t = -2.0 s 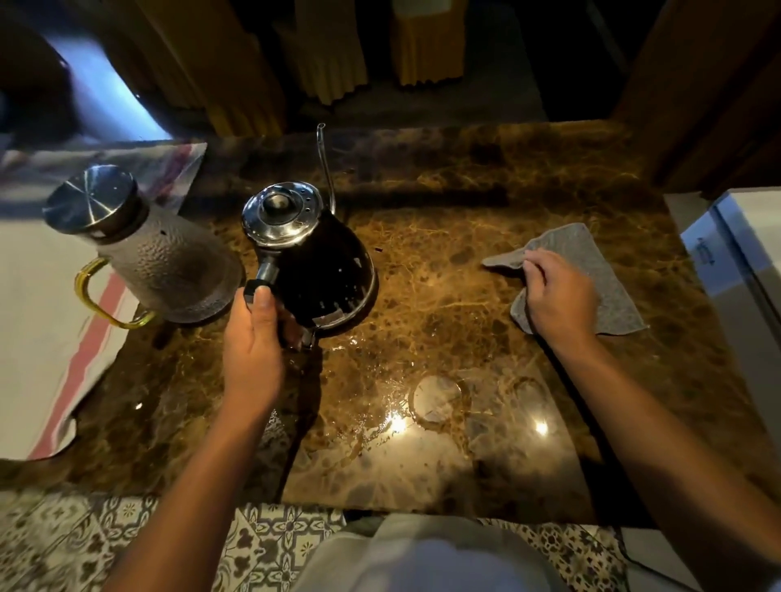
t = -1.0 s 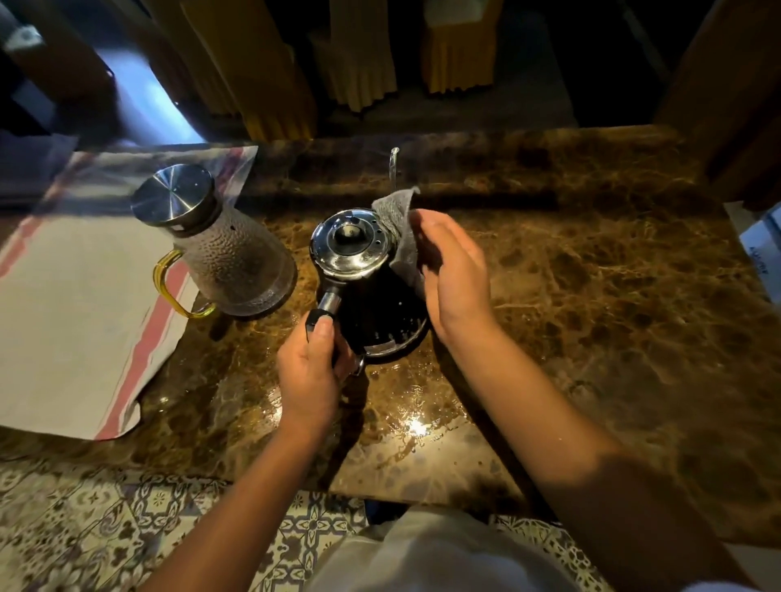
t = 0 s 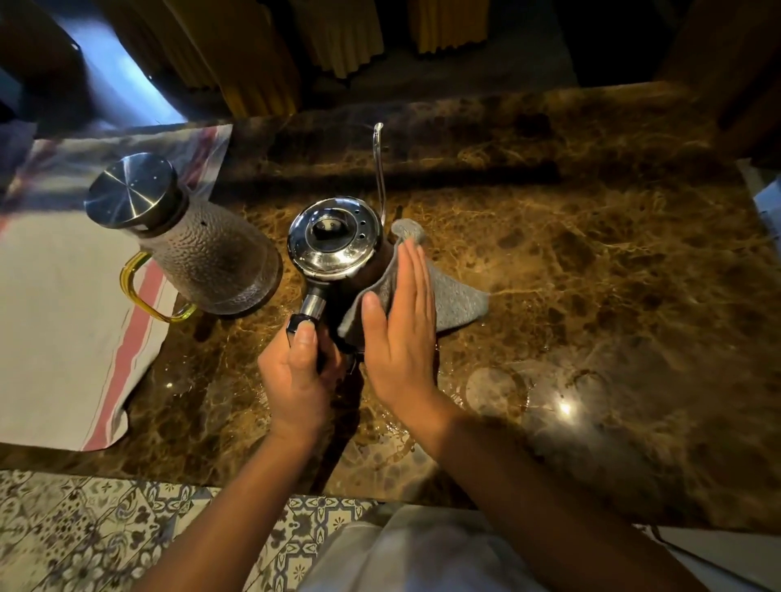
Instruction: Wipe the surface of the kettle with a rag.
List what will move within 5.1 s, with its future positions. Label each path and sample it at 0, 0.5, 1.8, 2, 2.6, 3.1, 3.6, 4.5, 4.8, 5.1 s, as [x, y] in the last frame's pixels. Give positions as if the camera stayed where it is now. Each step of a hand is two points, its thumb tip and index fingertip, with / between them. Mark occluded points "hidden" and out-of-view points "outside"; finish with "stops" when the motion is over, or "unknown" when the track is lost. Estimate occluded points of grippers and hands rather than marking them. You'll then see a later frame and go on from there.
black gooseneck kettle: [348, 275] [355, 278] [347, 264] [351, 270] [354, 274] [354, 273] [353, 274] [360, 266] [352, 249] [356, 267]
gray rag: [433, 295] [399, 235] [386, 264] [411, 296] [398, 250] [424, 298] [413, 256] [376, 325] [355, 280] [374, 326]
left hand: [304, 321]/[325, 353] [303, 321]/[327, 350] [318, 305]/[345, 343] [312, 306]/[342, 341] [313, 309]/[348, 346] [315, 308]/[342, 340] [319, 317]/[340, 340] [361, 182]/[368, 167] [366, 226]/[374, 170] [367, 224]/[374, 175]
right hand: [372, 289]/[401, 248] [377, 207]/[352, 227] [357, 274]/[387, 215] [376, 316]/[408, 245] [398, 241]/[406, 220] [418, 272]/[421, 264] [416, 257]/[419, 239] [378, 328]/[384, 314] [355, 287]/[366, 275] [374, 328]/[381, 318]

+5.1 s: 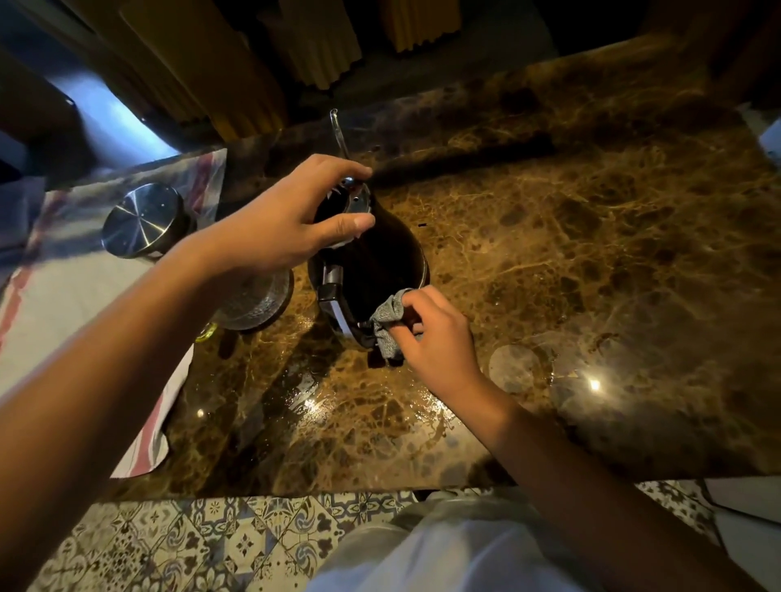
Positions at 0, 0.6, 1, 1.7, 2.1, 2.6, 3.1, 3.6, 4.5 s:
black gooseneck kettle: [364, 262] [371, 255] [373, 268] [379, 275] [380, 272] [376, 280] [403, 289] [411, 285] [421, 277]
gray rag: [389, 320] [388, 323] [422, 261] [393, 219] [441, 280] [405, 280] [426, 250] [430, 231] [484, 262]
left hand: [368, 217]/[368, 171] [369, 220]/[357, 169] [381, 248]/[379, 193] [383, 254]/[365, 187] [372, 261]/[380, 217] [381, 261]/[374, 199] [384, 281]/[407, 224] [380, 284]/[423, 237] [413, 272]/[407, 191]
right hand: [390, 321]/[395, 311] [395, 323]/[392, 304] [422, 249]/[425, 235] [401, 214]/[393, 193] [439, 254]/[436, 242] [402, 277]/[403, 252] [434, 247]/[423, 227] [436, 230]/[434, 211] [485, 241]/[480, 217]

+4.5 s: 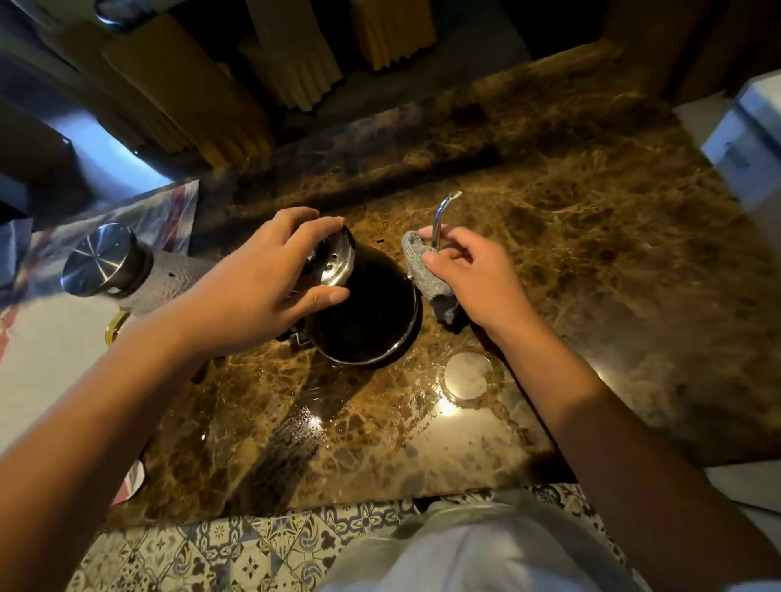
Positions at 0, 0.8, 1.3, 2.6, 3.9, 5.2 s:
black gooseneck kettle: [354, 295] [335, 282] [334, 272] stops
gray rag: [427, 275] [428, 294] [398, 349] [363, 334] [370, 325] [375, 273]
left hand: [341, 292]/[338, 215] [332, 264]/[337, 204] [329, 251]/[331, 207] [359, 241]/[348, 184] [351, 251]/[343, 195] [343, 267]/[339, 181]
right hand: [426, 254]/[419, 232] [430, 274]/[422, 261] [397, 331]/[390, 320] [375, 340]/[361, 322] [373, 333]/[379, 332] [372, 264]/[377, 233]

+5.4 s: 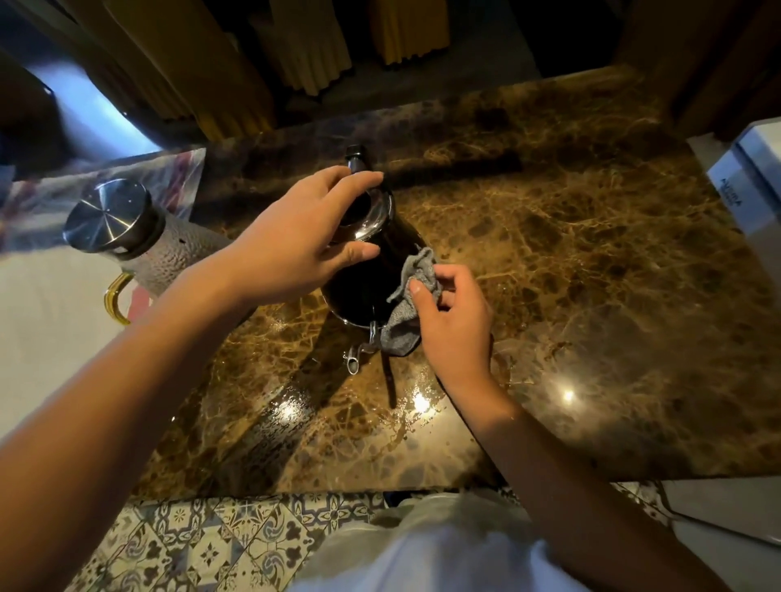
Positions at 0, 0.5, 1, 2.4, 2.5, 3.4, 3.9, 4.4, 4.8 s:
gray rag: [409, 303] [412, 268] [409, 285] [473, 285] [474, 301] [411, 249] [388, 214] [407, 226] [399, 276]
left hand: [374, 250]/[377, 171] [373, 250]/[375, 168] [374, 248]/[376, 171] [375, 245]/[382, 183] [375, 245]/[383, 183] [376, 249]/[383, 186] [375, 236]/[382, 177] stops
right hand: [416, 282]/[428, 270] [421, 242]/[423, 229] [420, 282]/[414, 266] [469, 219]/[482, 257] [460, 233]/[465, 252] [415, 218]/[411, 215] [393, 225]/[393, 197] [415, 221]/[410, 181] [416, 228]/[412, 212]

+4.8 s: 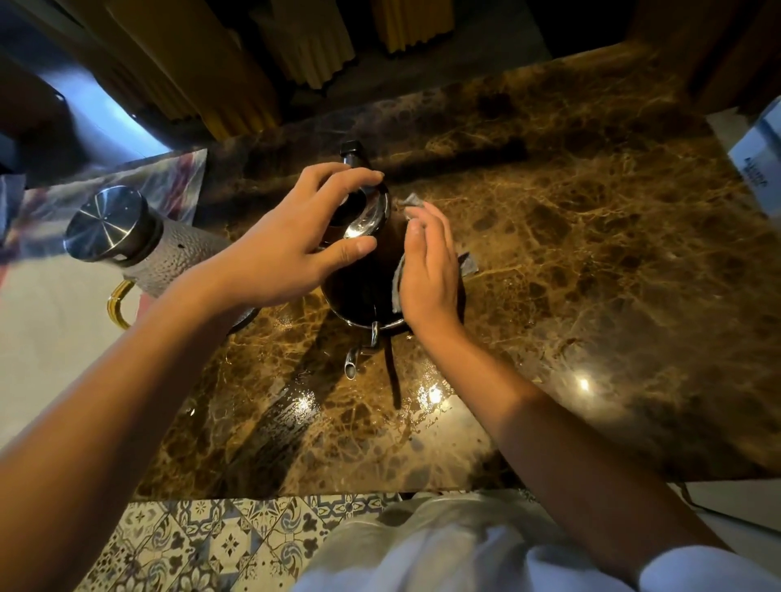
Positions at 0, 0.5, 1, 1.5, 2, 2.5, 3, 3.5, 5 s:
black gooseneck kettle: [367, 259] [361, 255] [358, 255] [368, 255] [377, 254] [375, 256] [377, 253] [381, 253] [393, 244]
gray rag: [400, 275] [400, 264] [387, 245] [409, 263] [412, 279] [405, 274] [418, 244] [430, 237] [388, 350]
left hand: [370, 240]/[378, 175] [356, 239]/[371, 173] [363, 236]/[369, 181] [383, 236]/[358, 158] [365, 248]/[383, 183] [366, 246]/[387, 182] [370, 245]/[389, 182] [374, 243]/[389, 172] [407, 210]/[387, 150]
right hand: [415, 225]/[411, 208] [417, 216]/[402, 209] [407, 187]/[374, 180] [415, 242]/[418, 209] [423, 254]/[427, 221] [418, 239]/[407, 207] [432, 243]/[412, 211] [441, 246]/[419, 214] [394, 321]/[398, 320]

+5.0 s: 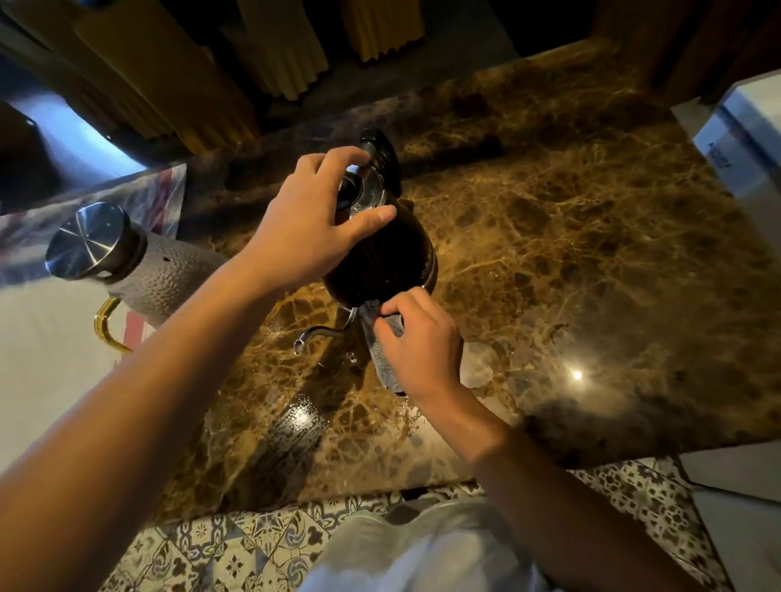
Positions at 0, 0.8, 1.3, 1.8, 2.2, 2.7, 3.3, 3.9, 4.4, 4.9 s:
black gooseneck kettle: [378, 242] [370, 243] [371, 241] [381, 239] [374, 242] [375, 263] [375, 265] [379, 262] [376, 217] [377, 219]
gray rag: [381, 348] [440, 227] [427, 277] [424, 289] [414, 265] [428, 245] [466, 235] [466, 219] [430, 298] [415, 303]
left hand: [389, 207]/[366, 151] [386, 207]/[366, 154] [385, 207]/[364, 156] [387, 204]/[366, 153] [391, 214]/[377, 165] [366, 252]/[374, 202] [369, 251]/[373, 195] [380, 218]/[319, 178] [353, 173]/[353, 124] [347, 171]/[367, 129]
right hand: [385, 319]/[388, 317] [456, 183]/[464, 174] [433, 251]/[435, 245] [404, 315]/[395, 304] [420, 247]/[421, 226] [430, 219]/[428, 202] [473, 195]/[463, 210] [402, 161]/[396, 174] [395, 253]/[384, 225] [365, 262]/[351, 237]

